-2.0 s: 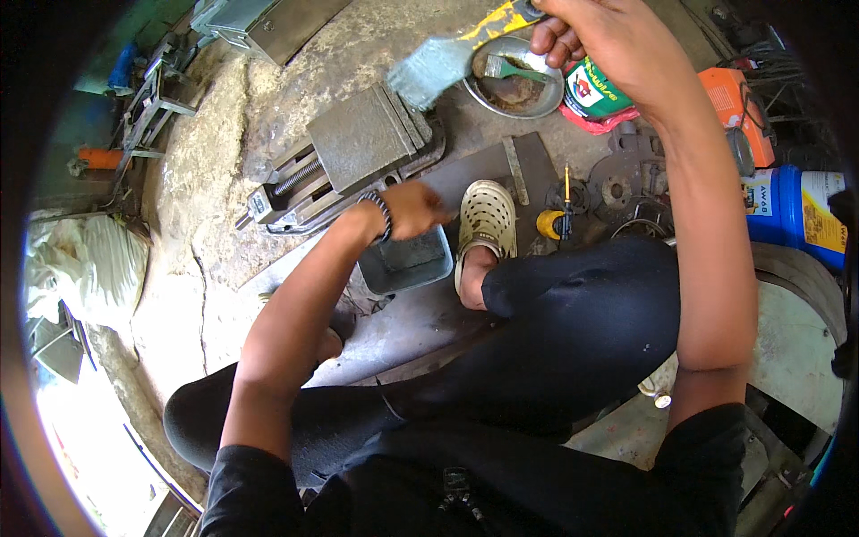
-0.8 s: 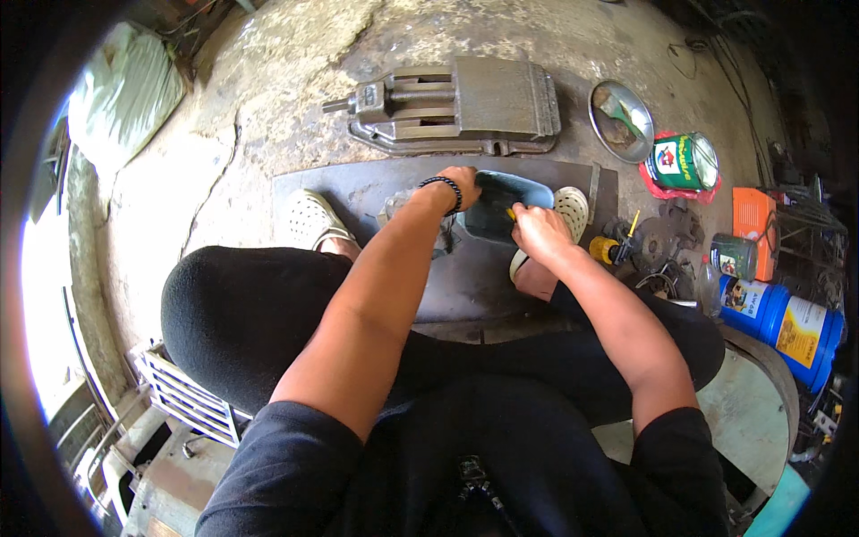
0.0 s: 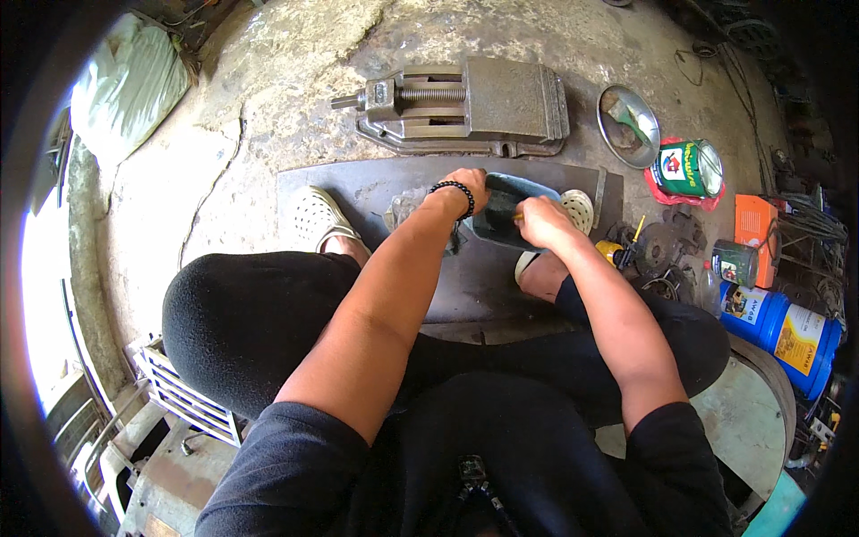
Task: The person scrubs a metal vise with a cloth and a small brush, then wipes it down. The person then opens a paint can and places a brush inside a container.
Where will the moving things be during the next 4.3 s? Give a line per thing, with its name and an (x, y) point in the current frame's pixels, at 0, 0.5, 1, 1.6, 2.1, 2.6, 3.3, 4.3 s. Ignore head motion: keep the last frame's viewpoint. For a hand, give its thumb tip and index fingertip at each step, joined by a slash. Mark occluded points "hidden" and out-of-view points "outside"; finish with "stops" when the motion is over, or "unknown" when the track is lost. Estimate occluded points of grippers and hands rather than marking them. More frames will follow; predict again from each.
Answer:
yellow-handled paintbrush: (513, 215) (517, 216) (534, 199) (534, 182) stops
blue-grey plastic tub: (510, 208) (513, 208) (516, 200) (514, 188) stops
thin metal rod: hidden hidden hidden hidden hidden hidden (705, 216) (737, 204)
left hand: (485, 191)/(475, 183) (485, 190)/(475, 182) (481, 182)/(470, 172) (482, 175)/(458, 158) (436, 147)/(435, 139) (476, 159)/(481, 152) (679, 144)/(667, 126) (702, 197)/(678, 151)
right hand: (524, 222)/(521, 218) (528, 222)/(527, 214) (570, 186)/(575, 176) (688, 205)/(688, 198) (697, 214)/(690, 230) (705, 170)/(706, 164) (713, 192)/(705, 203) (721, 192)/(719, 200)

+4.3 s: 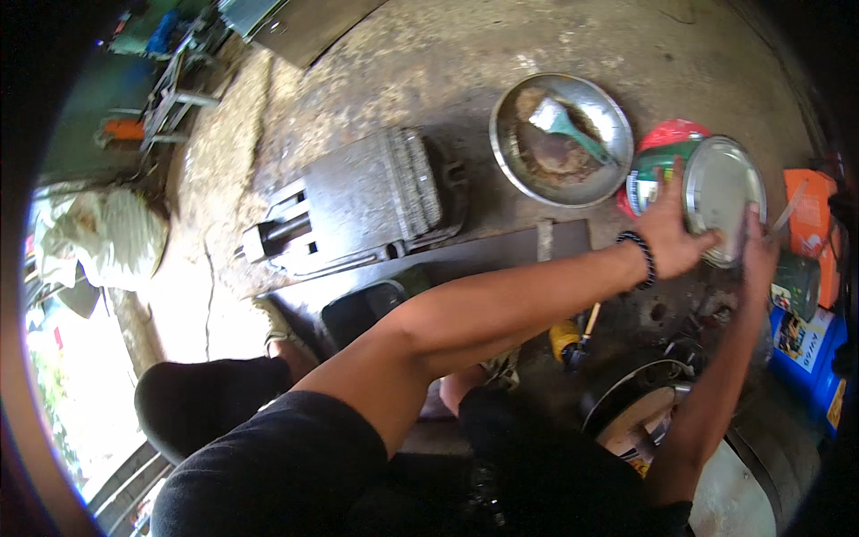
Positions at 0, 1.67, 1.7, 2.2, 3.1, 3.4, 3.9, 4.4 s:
green paint can with silver lid: (698, 197) (258, 315) (258, 310) (273, 294) (270, 304) (273, 307) (265, 315) (266, 313)
thin metal rod: (782, 217) (240, 288) (241, 286) (161, 229) (634, 127) (517, 156) (523, 141) (506, 154)
left hand: (710, 242)/(661, 159) (242, 340)/(244, 328) (245, 337)/(244, 325) (238, 272)/(224, 266) (232, 289)/(223, 284) (230, 295)/(217, 288) (225, 300)/(212, 293) (225, 301)/(216, 298)
right hand: (754, 204)/(756, 210) (248, 304)/(264, 286) (248, 303)/(265, 287) (133, 248)/(179, 224) (640, 147)/(646, 98) (564, 190)/(563, 176) (554, 174)/(560, 161) (557, 247)/(574, 248)

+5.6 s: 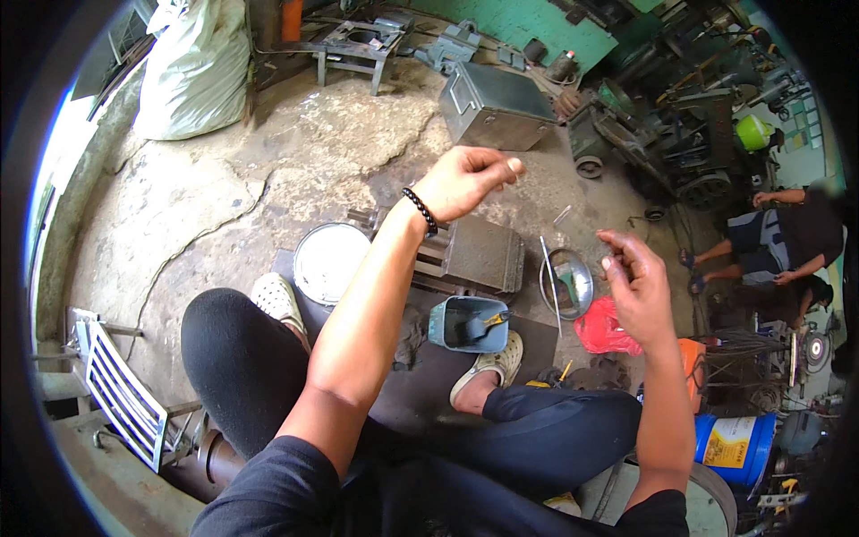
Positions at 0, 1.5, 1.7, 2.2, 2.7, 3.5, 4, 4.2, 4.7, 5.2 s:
flat metal strip: (608, 252) (552, 257) (479, 308) (390, 256) (390, 259) (395, 287) (382, 302) (385, 300) (386, 274) (388, 283)
left hand: (517, 166)/(514, 175) (463, 147)/(460, 165) (363, 159)/(354, 160) (349, 235)/(346, 219) (353, 234)/(350, 223) (364, 236)/(354, 234) (365, 240)/(353, 239) (352, 233)/(345, 233) (311, 236)/(307, 247) (305, 240)/(304, 251)
right hand: (608, 262)/(600, 238) (573, 283)/(567, 261) (494, 325)/(492, 299) (410, 262)/(405, 250) (409, 258)/(404, 252) (403, 298)/(401, 281) (387, 317)/(388, 295) (395, 312)/(393, 292) (404, 278)/(400, 270) (398, 293)/(395, 277)

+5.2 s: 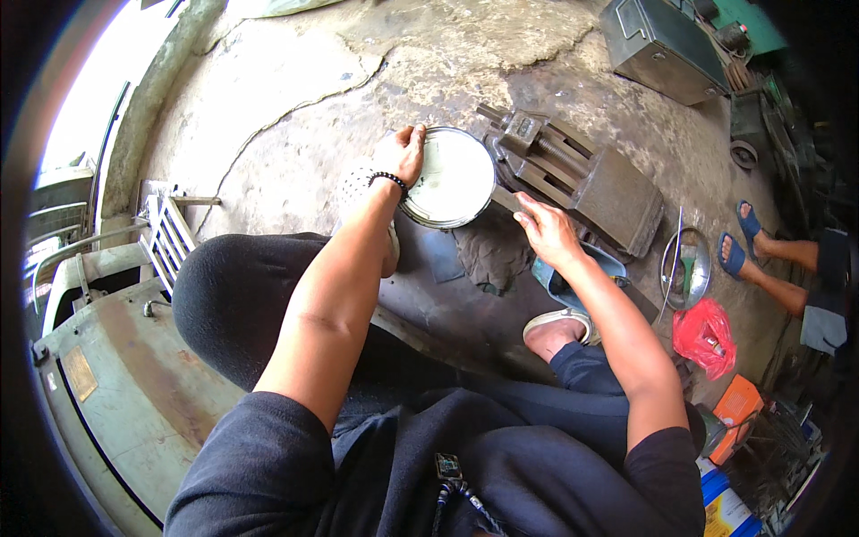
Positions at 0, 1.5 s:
flat metal strip: (510, 201) (512, 162)
right hand: (518, 215)/(519, 195) (523, 168)/(510, 153)

